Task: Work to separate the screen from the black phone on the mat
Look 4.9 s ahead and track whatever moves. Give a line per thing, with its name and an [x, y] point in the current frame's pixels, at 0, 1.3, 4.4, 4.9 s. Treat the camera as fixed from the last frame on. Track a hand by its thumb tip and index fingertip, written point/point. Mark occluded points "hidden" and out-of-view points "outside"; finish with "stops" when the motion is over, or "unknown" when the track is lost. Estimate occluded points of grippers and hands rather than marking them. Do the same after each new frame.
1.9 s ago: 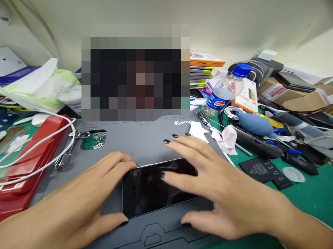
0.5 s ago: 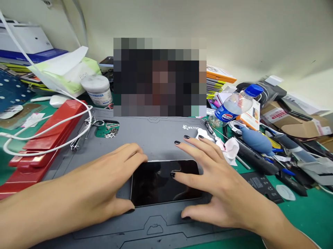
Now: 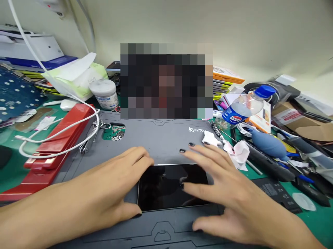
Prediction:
left hand: [128, 202]/[145, 182] [126, 201]/[144, 172] [149, 206]/[156, 175] [125, 202]/[149, 173]
right hand: [183, 217]/[181, 191] [201, 184]/[209, 177] [207, 193]/[201, 177] [206, 199]/[197, 178]

